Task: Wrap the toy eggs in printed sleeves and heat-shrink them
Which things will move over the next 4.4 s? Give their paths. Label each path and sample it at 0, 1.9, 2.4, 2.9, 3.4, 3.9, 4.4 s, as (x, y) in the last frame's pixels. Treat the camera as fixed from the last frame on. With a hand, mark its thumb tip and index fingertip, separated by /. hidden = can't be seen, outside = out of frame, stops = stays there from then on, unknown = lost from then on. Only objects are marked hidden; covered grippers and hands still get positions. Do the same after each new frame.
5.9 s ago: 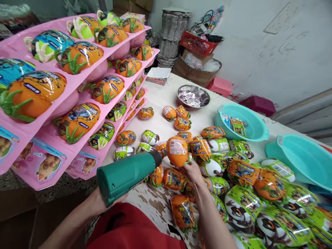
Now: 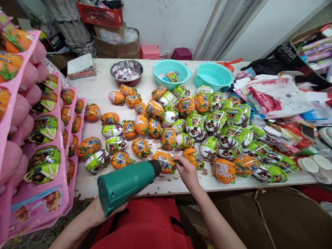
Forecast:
green heat gun: (127, 184) (176, 173) (160, 182) (153, 172) (147, 162) (158, 163) hidden
orange sleeved toy egg: (164, 163) (162, 153) stops
orange sleeved toy egg: (193, 158) (192, 158) (195, 164) (193, 171) (193, 167) (190, 161) (184, 157)
left hand: (126, 202)/(124, 199) (175, 181)/(174, 176) (159, 190)/(159, 188) unknown
right hand: (176, 163)/(173, 159) (205, 168)/(207, 161) (204, 171)/(203, 169) (207, 172)/(201, 167) (203, 171)/(203, 168) (200, 167)/(201, 165) (185, 157)/(187, 148)

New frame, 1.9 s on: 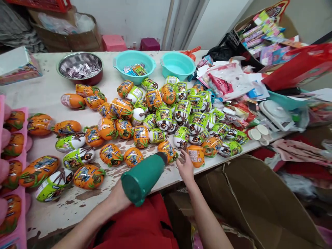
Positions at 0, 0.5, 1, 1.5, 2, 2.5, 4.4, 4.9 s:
green heat gun: (143, 177) (128, 190) (119, 182) (109, 173) (124, 171) hidden (73, 179) (42, 181)
orange sleeved toy egg: (167, 151) (170, 157) (165, 167) (168, 161) (165, 154) (156, 153) (151, 152) (151, 152)
orange sleeved toy egg: hidden hidden hidden hidden hidden hidden (137, 137) (122, 131)
left hand: (140, 187)/(142, 180) (127, 200)/(129, 197) unknown
right hand: (178, 158)/(180, 151) (176, 163)/(177, 160) (177, 165)/(171, 160) (175, 163)/(176, 159) (173, 159)/(174, 156) (157, 154)/(157, 145) (144, 140)/(145, 137) (126, 128)/(128, 124)

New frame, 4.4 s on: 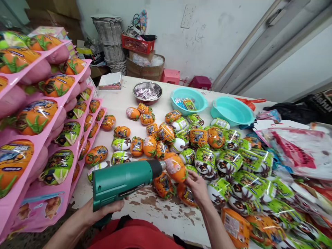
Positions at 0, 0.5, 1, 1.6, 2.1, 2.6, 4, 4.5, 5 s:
green heat gun: (124, 180) (112, 171) (103, 161) (133, 156) (130, 162) (126, 169) hidden (136, 164) (142, 163)
orange sleeved toy egg: (175, 167) (163, 154) (162, 151) (162, 151) hidden hidden hidden hidden hidden
orange sleeved toy egg: (166, 133) (166, 133) (166, 134) (170, 140) (166, 146) (163, 154) hidden hidden hidden
orange sleeved toy egg: hidden hidden hidden hidden hidden hidden (164, 150) (167, 153) (171, 155)
left hand: (122, 202)/(124, 198) (112, 193)/(112, 197) (113, 173)/(112, 177) (138, 169)/(139, 170) unknown
right hand: (183, 175)/(184, 171) (171, 155)/(172, 152) (164, 141)/(166, 134) (177, 143)/(179, 141) (169, 152)/(172, 153) (174, 152)/(170, 149) (168, 161)/(173, 156) (174, 159)/(174, 158) (178, 162)/(179, 159)

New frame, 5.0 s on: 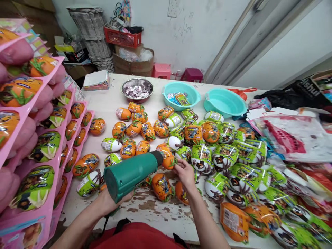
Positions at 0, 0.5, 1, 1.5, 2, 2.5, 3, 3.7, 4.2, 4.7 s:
green heat gun: (132, 173) (121, 166) (128, 174) (127, 161) (128, 137) (121, 138) (109, 160) (102, 173) (93, 165) (95, 154)
orange sleeved toy egg: (166, 156) (171, 163) (168, 159) (166, 157) (162, 161) stops
orange sleeved toy egg: (148, 131) (148, 131) (148, 131) (148, 131) (148, 131) (152, 134) (153, 138) (152, 141) (146, 150) (138, 142)
left hand: (135, 194)/(132, 190) (123, 190)/(124, 191) (128, 194)/(130, 193) (129, 183)/(129, 184) (134, 152)/(131, 153) (127, 153)/(126, 154) (116, 177)/(118, 172) (106, 194)/(107, 193) (100, 183)/(101, 181) (103, 167)/(106, 167)
right hand: (173, 163)/(174, 160) (177, 164)/(177, 160) (171, 165)/(172, 160) (174, 161)/(174, 157) (169, 155)/(168, 150) (159, 136)/(158, 132) (161, 145)/(162, 142) (158, 149)/(158, 147) (161, 144)/(159, 140) (148, 137)/(147, 135)

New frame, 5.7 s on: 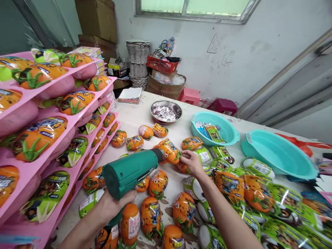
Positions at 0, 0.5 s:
green heat gun: (131, 171) (121, 189)
orange sleeved toy egg: (169, 151) (172, 169)
left hand: (136, 190)/(136, 191) (119, 216)/(126, 209)
right hand: (179, 156)/(180, 154) (190, 166)/(183, 162)

